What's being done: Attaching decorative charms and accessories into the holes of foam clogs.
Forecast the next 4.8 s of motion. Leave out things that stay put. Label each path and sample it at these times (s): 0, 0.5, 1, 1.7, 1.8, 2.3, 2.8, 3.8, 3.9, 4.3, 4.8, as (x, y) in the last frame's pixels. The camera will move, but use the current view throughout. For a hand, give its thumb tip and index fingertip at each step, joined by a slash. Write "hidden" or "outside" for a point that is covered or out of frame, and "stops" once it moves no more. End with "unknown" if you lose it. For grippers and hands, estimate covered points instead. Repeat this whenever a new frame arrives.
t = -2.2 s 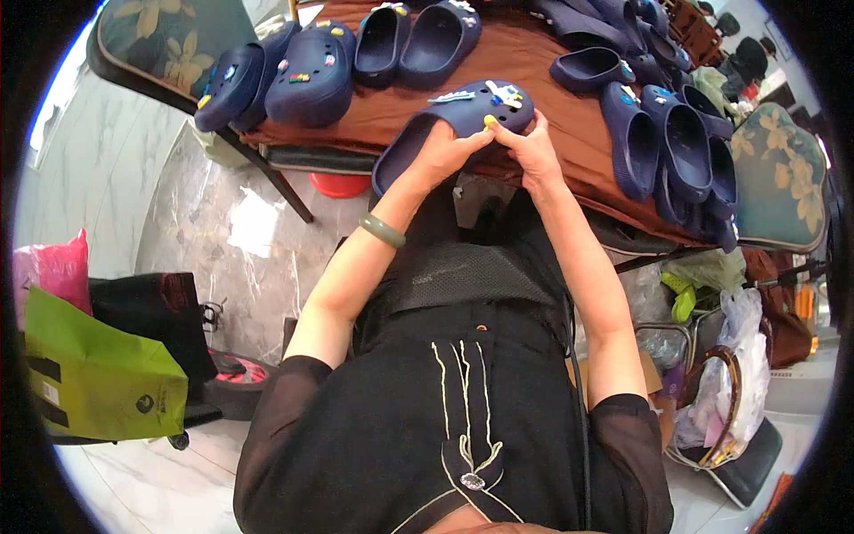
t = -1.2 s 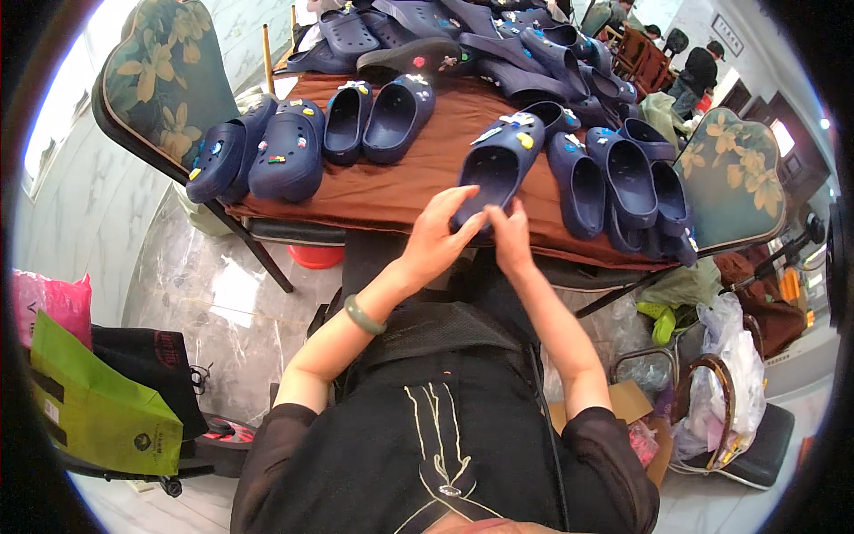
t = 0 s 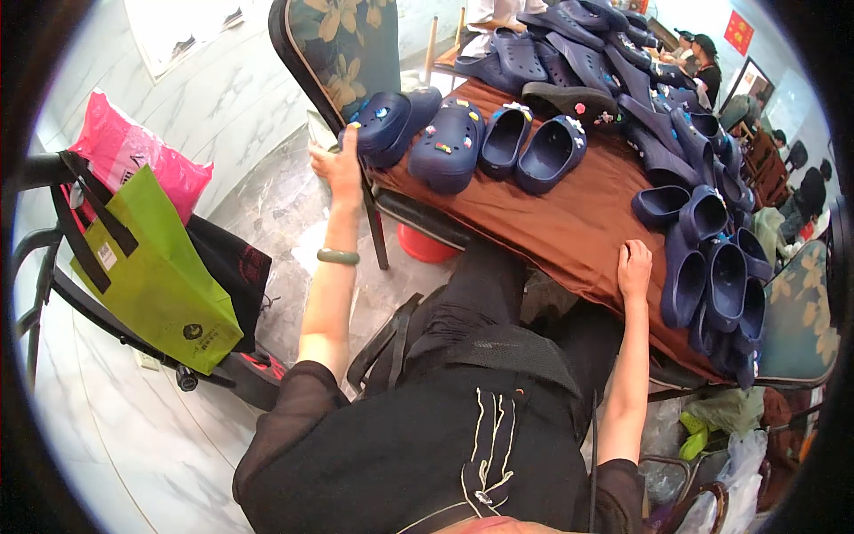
navy clog with blue flower charms: (382, 128) (368, 130) (360, 134) (371, 128) (371, 130) (372, 132) (361, 154) (576, 228) (577, 231) (582, 238) (564, 248)
round yellow charm: hidden hidden hidden hidden hidden hidden hidden (620, 279) (628, 278) (650, 259) (611, 227)
blue flower charm: hidden hidden hidden hidden hidden hidden hidden (571, 250) (576, 255) (596, 268) (591, 261)
blue flower charm: hidden hidden hidden hidden hidden hidden hidden (567, 222) (570, 228) (577, 253) (575, 263)
blue and white charm: hidden hidden hidden hidden hidden hidden hidden (612, 236) (615, 236) (617, 222) (579, 217)
left hand: (353, 128)/(311, 142) (353, 130)/(348, 131) (333, 143)/(339, 136) (348, 124)/(356, 132) (348, 128)/(356, 133) (349, 117)/(364, 130) (329, 141)/(366, 138) (572, 234)/(568, 222) (574, 244)/(567, 234) (556, 208)/(535, 230) (584, 226)/(592, 225)
right hand: (625, 246)/(628, 241) (622, 246)/(624, 242) (611, 242)/(612, 246) (615, 243)/(618, 240) (615, 244)/(618, 242) (614, 244)/(618, 242) (622, 248)/(625, 246) (607, 280)/(611, 259) (611, 281)/(620, 254) (635, 271)/(631, 227) (597, 231)/(599, 204)

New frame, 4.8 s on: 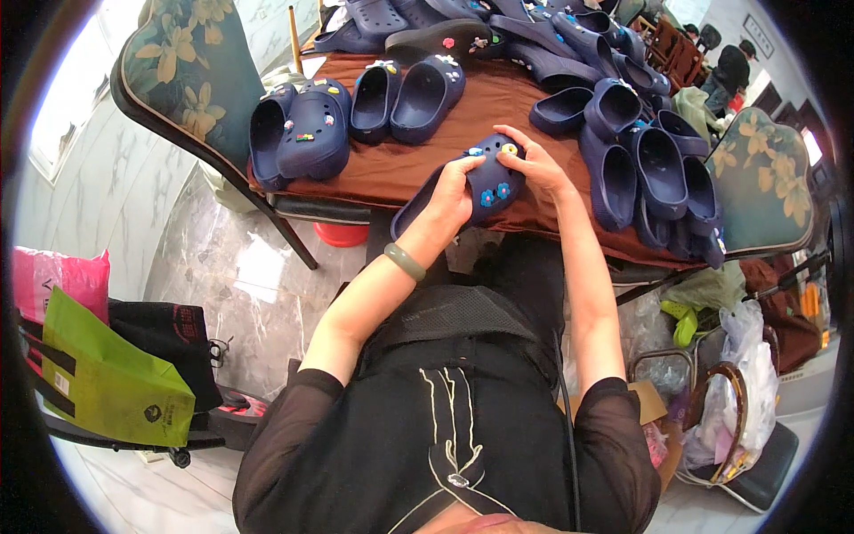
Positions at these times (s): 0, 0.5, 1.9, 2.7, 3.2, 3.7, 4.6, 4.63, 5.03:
round yellow charm: (508, 150) hidden hidden hidden (531, 159) stops
blue and white charm: (475, 151) (474, 148) (470, 148) (475, 151) hidden hidden hidden hidden (553, 162)
left hand: (482, 158)/(492, 154) (481, 155)/(487, 152) (477, 155)/(483, 154) (480, 179)/(482, 163) (479, 173)/(479, 162) (479, 169)/(484, 175) (471, 152)/(480, 162) (472, 152)/(481, 161) (468, 150)/(475, 154)
right hand: (499, 158)/(494, 130) (500, 137)/(501, 133) (501, 135)/(499, 132) (489, 153)/(485, 131) (471, 150)/(467, 148) (473, 146)/(471, 145) (543, 132)/(547, 133) (544, 137)/(550, 137) (486, 194)/(487, 152)

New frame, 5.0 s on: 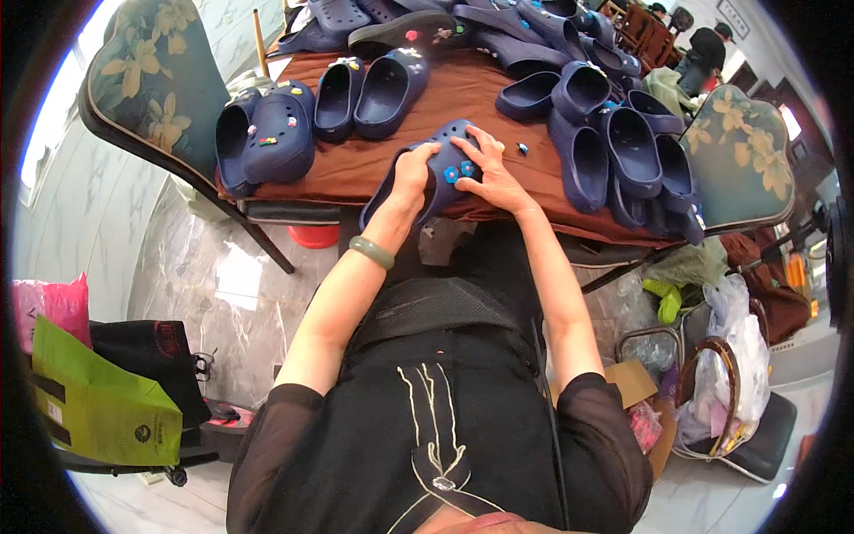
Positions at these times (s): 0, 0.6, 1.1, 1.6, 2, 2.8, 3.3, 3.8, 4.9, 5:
blue flower charm: (467, 168) hidden hidden (512, 157) stops
blue flower charm: (451, 174) (454, 166) (458, 168) hidden hidden hidden hidden hidden (518, 162) (518, 162)
left hand: (436, 141)/(443, 145) (434, 138)/(444, 145) (439, 142)/(444, 148) (436, 141)/(440, 147) (437, 140)/(442, 149) (436, 136)/(444, 146) (437, 135)/(443, 147) (423, 112)/(430, 124) (426, 144)/(428, 151) (426, 146)/(428, 153)
right hand: (457, 185)/(455, 142) (477, 135)/(474, 127) (474, 156)/(485, 152) (446, 151)/(455, 162) (451, 147)/(460, 164) (447, 167)/(452, 155) (474, 171)/(483, 161) (495, 148)/(500, 140) (519, 145)/(520, 138) (516, 144)/(517, 137)

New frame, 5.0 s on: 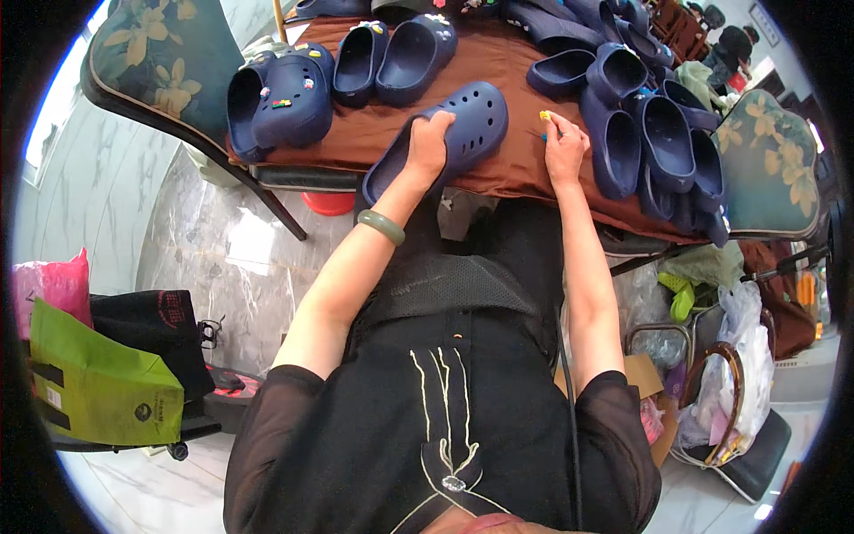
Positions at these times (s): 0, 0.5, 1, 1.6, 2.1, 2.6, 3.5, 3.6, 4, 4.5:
navy clog with blue flower charms: (446, 139) (437, 139) (427, 153) (437, 147) (439, 142) (440, 141) (442, 140) (441, 139) (439, 134) (443, 131)
round yellow charm: (544, 115) (466, 105) (450, 104) (449, 106) (448, 98) stops
blue flower charm: (546, 133) (546, 133) (546, 133) (546, 133) (546, 133) (546, 133) (546, 133) (546, 133) (546, 133) (527, 130)
blue flower charm: (544, 138) (544, 138) (544, 138) (544, 138) (544, 138) (541, 136) (459, 144) (460, 142) (459, 135) (465, 134)
left hand: (449, 116)/(451, 123) (461, 138)/(468, 123) (461, 140)/(468, 127) (459, 135)/(466, 132) (461, 124)/(467, 128) (455, 116)/(464, 122) (453, 113)/(453, 131) (456, 116)/(455, 131) (470, 132)/(467, 123) (472, 136)/(468, 120)
right hand: (544, 120)/(545, 113) (475, 110)/(474, 100) (464, 110)/(457, 102) (457, 114)/(454, 104) (548, 121)/(549, 115) (547, 138)/(551, 127) (469, 162)/(466, 146) (470, 165)/(466, 147) (472, 163)/(464, 143) (548, 129)/(553, 118)

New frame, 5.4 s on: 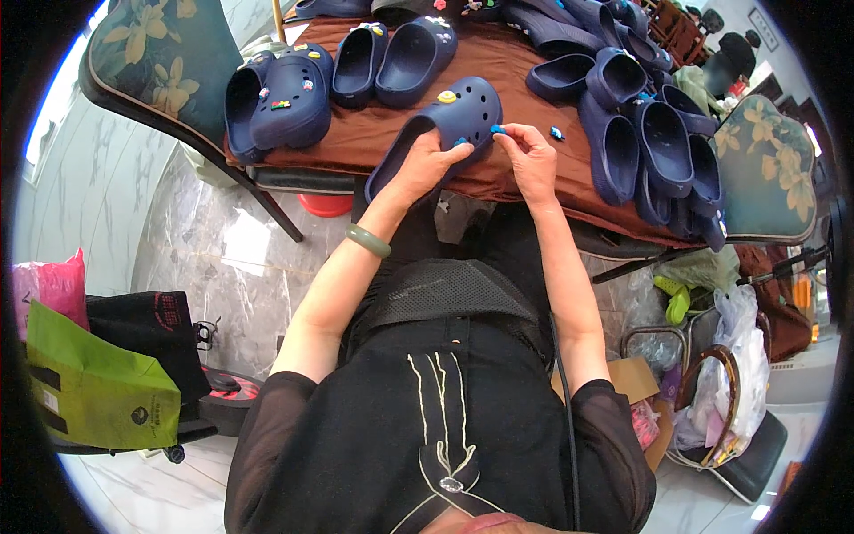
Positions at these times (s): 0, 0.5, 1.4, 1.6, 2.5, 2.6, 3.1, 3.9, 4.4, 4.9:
navy clog with blue flower charms: (440, 132) (440, 135) (441, 136) (441, 134) (442, 133) (442, 135) (444, 138) (450, 142) (447, 140) (477, 90)
round yellow charm: (447, 97) (449, 98) (451, 101) (450, 101) (452, 100) (452, 102) (454, 103) (462, 106) (460, 106) (456, 57)
blue flower charm: (498, 129) (485, 119) (485, 122) (486, 120) (488, 121) (488, 122) (485, 124) (491, 130) (491, 131) (521, 57)
blue flower charm: (460, 142) (463, 147) (466, 153) (466, 152) (466, 153) (467, 153) (467, 156) (469, 158) (469, 158) (496, 95)
blue and white charm: (556, 133) (556, 133) (556, 133) (556, 133) (541, 128) (531, 122) (486, 94) (473, 96) (474, 95) (490, 33)
left hand: (471, 147)/(469, 125) (473, 153)/(470, 124) (477, 162)/(477, 134) (476, 159)/(475, 132) (479, 162)/(477, 135) (478, 162)/(476, 137) (479, 164)/(479, 136) (480, 167)/(483, 145) (476, 164)/(481, 142) (496, 99)/(498, 86)
right hand: (498, 136)/(503, 130) (493, 129)/(493, 115) (489, 145)/(492, 123) (499, 132)/(499, 118) (549, 124)/(549, 113) (538, 116)/(536, 108) (499, 94)/(496, 87) (478, 94)/(478, 77) (475, 95)/(479, 79) (480, 165)/(503, 138)

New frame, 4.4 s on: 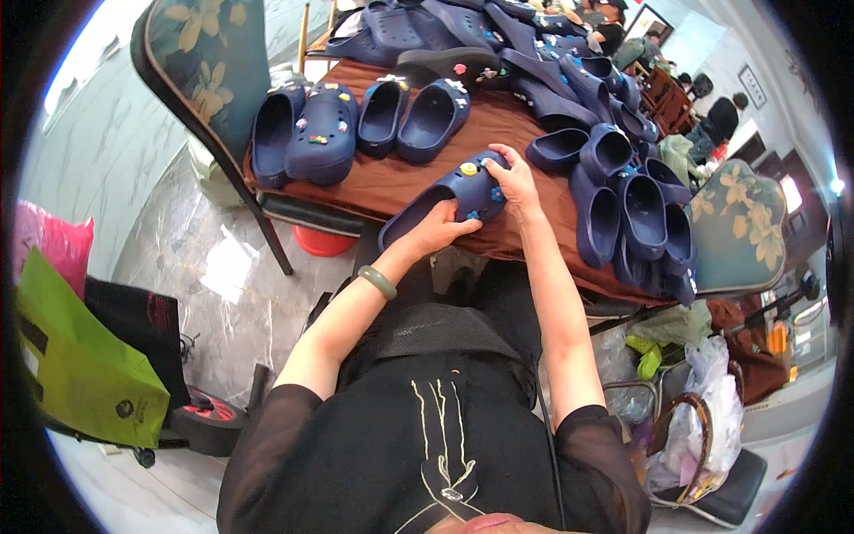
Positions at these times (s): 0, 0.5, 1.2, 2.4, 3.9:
navy clog with blue flower charms: (451, 198) (485, 156) (666, 146) (643, 155) (643, 155)
navy clog with white charms: (432, 120) (432, 120) (432, 120) (432, 120) (448, 180)
round yellow charm: (468, 168) (476, 126) hidden hidden hidden
blue flower charm: (496, 195) (516, 132) hidden hidden hidden
blue flower charm: (474, 216) (498, 163) hidden hidden hidden
blue and white charm: (486, 162) (496, 110) hidden hidden hidden
white figure charm: (456, 85) (456, 85) (456, 85) (456, 85) (478, 149)
left hand: (478, 222)/(483, 203) (505, 167)/(506, 155) (456, 269)/(459, 262) (440, 281)/(429, 278) (460, 166)/(463, 163)
right hand: (483, 160)/(486, 145) (481, 224)/(502, 201) (675, 149)/(675, 151) (497, 188)/(508, 174) (500, 188)/(507, 180)

